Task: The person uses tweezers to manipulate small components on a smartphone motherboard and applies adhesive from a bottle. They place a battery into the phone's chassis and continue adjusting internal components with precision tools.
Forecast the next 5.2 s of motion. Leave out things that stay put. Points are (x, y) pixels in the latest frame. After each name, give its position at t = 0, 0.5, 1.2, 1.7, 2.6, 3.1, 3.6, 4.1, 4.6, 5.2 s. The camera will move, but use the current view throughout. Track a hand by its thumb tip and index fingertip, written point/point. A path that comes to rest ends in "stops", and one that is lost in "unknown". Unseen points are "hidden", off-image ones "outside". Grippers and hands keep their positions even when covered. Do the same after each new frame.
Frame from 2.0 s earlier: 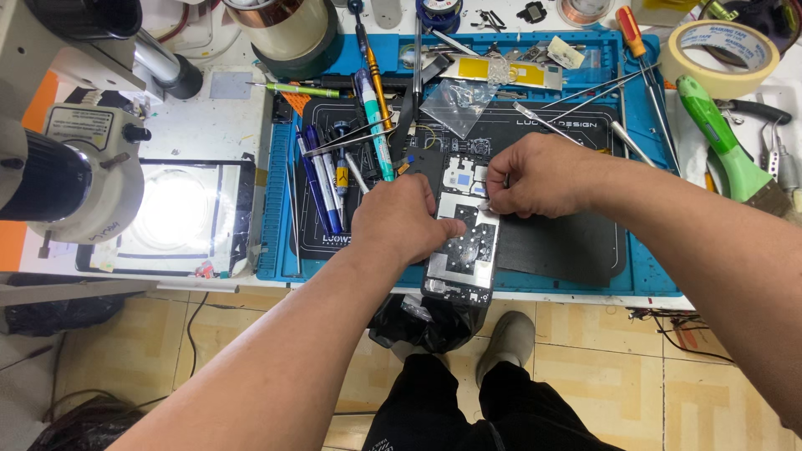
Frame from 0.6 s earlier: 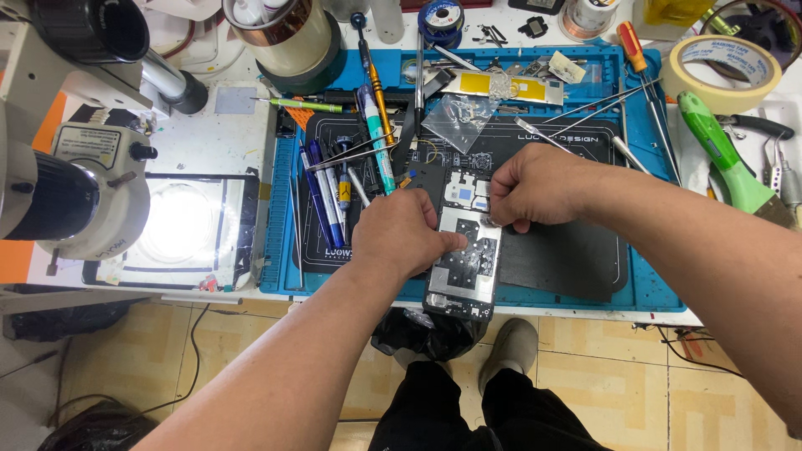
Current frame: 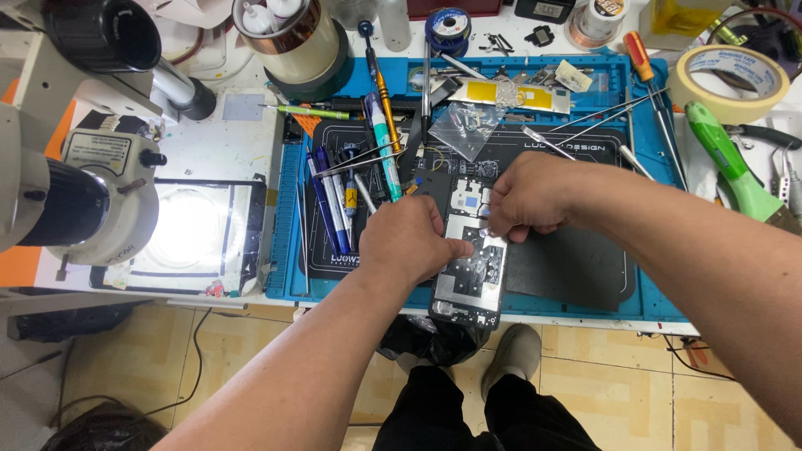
smartphone chassis: (471, 252) (465, 249) (462, 240) (463, 246) (474, 236) stops
metal pry tool with dark flat tip: hidden hidden hidden (543, 150) (553, 158) (548, 155) (552, 154) stops
left hand: (470, 257)/(432, 242) (447, 247)/(444, 226) (461, 222)/(450, 223) (466, 211)/(459, 214) (476, 249)/(430, 207) stops
right hand: (493, 236)/(495, 231) (515, 210)/(512, 218) (471, 215)/(467, 210) (512, 171)/(501, 178) (519, 179)/(517, 180) (516, 178)/(517, 180) (512, 184)/(512, 184) (505, 197)/(512, 191) (508, 194)/(513, 186) (499, 200)/(507, 194)

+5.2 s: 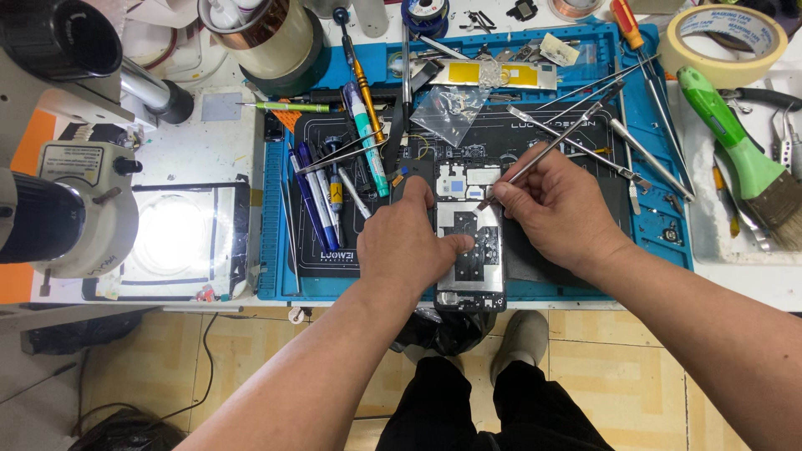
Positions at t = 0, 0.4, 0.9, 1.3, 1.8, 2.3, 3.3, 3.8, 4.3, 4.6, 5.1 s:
metal pry tool with dark flat tip: (554, 143) (558, 144) (548, 146) (547, 148) (543, 145) (540, 147) (540, 145) (548, 144) (552, 151) (552, 152) (552, 161)

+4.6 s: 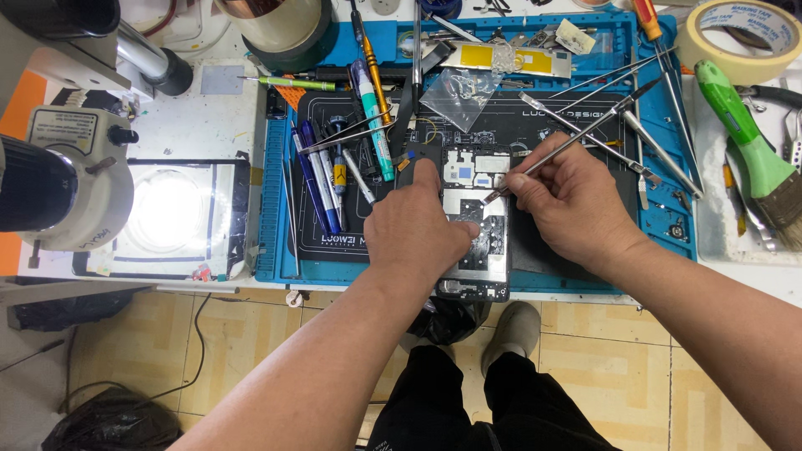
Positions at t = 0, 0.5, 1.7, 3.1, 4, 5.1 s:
metal pry tool with dark flat tip: (571, 140) (571, 150) (589, 168) (587, 167) (583, 163) (579, 164)
right hand: (511, 181)/(519, 170) (509, 188)/(521, 181) (516, 191)/(528, 187) (510, 195)/(525, 193) (511, 190)/(525, 187) (506, 192)/(519, 189)

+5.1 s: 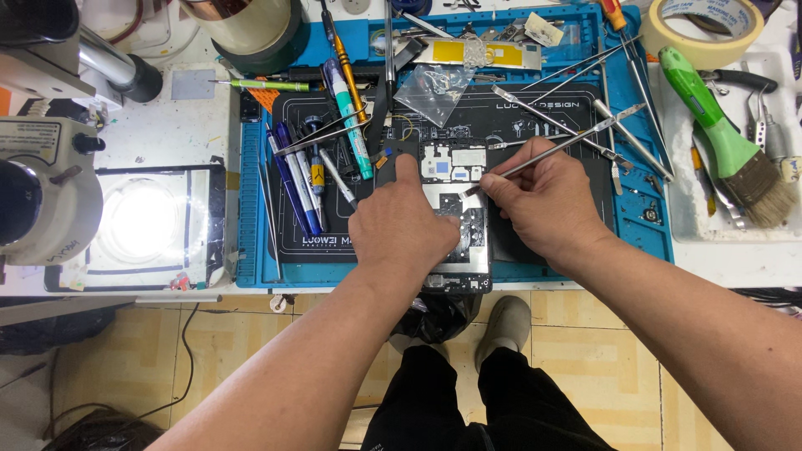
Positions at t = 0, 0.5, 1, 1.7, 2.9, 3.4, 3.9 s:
metal pry tool with dark flat tip: (554, 149) (554, 148) (553, 150) (579, 176) (563, 156) (562, 143) (582, 121)
left hand: (454, 226)/(409, 186) (455, 223)/(412, 186) (453, 224)/(410, 185) (454, 225)/(410, 186) (459, 227)/(414, 184) (460, 225)/(415, 186) (454, 242)/(478, 190)
right hand: (483, 181)/(497, 177) (483, 183)/(496, 179) (481, 184)/(493, 182) (500, 183)/(513, 183) (494, 179)/(505, 177) (492, 175)/(504, 172) (529, 169)/(545, 144)

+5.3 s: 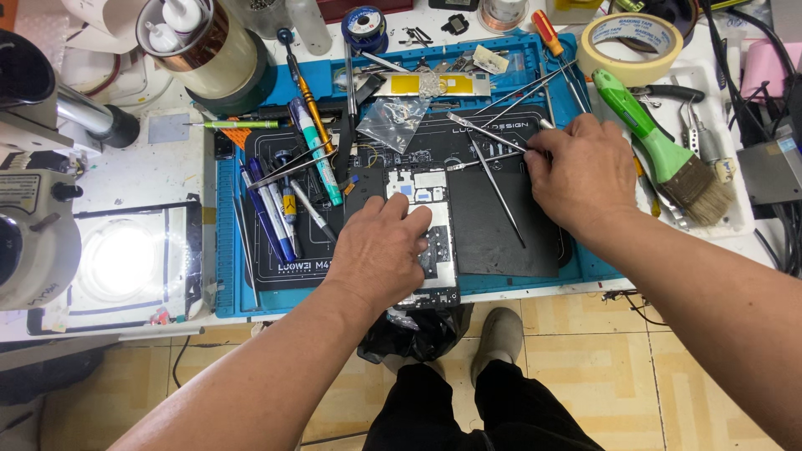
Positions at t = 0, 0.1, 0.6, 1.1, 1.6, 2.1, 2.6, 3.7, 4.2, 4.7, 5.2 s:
double-ended silver metal spudger: (508, 143) (510, 144) (534, 114) (497, 141) (487, 146) (497, 145) (496, 150) (496, 164) (496, 167) (497, 142) (483, 142)
left hand: (417, 248)/(415, 236) (415, 251)/(414, 238) (417, 246)/(412, 224) (418, 236)/(406, 225) (425, 236)/(410, 232) (427, 241)/(404, 210) (428, 242)/(398, 202) (422, 242)/(392, 199) (423, 242)/(394, 199) (422, 240)/(420, 203) (402, 256)/(399, 243)
right hand: (531, 157)/(535, 148) (536, 162)/(539, 154) (523, 131)/(516, 132) (461, 168)/(462, 167) (437, 197)/(446, 180) (437, 198)/(445, 187) (437, 204)/(448, 194) (432, 210)/(445, 208) (434, 212)/(447, 209) (442, 211)/(447, 195) (509, 172)/(517, 148)

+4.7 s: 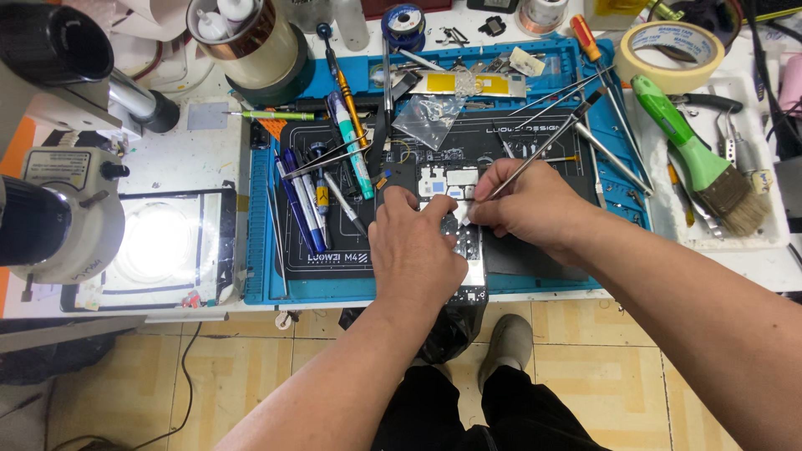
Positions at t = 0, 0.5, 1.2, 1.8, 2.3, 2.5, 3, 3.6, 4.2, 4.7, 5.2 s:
smartphone chassis: (450, 234) (441, 244) (456, 239) (584, 305) outside outside outside outside outside outside outside
double-ended silver metal spudger: (536, 153) (521, 151) (540, 122) (540, 122) (540, 122) hidden hidden hidden hidden hidden hidden
left hand: (450, 245)/(451, 208) (429, 259)/(426, 246) (449, 248)/(439, 231) (505, 271)/(506, 238) outside outside outside outside outside outside outside
right hand: (471, 217)/(478, 202) (543, 183)/(552, 160) (535, 243)/(532, 223) (610, 307)/(577, 284) outside outside outside outside outside outside outside

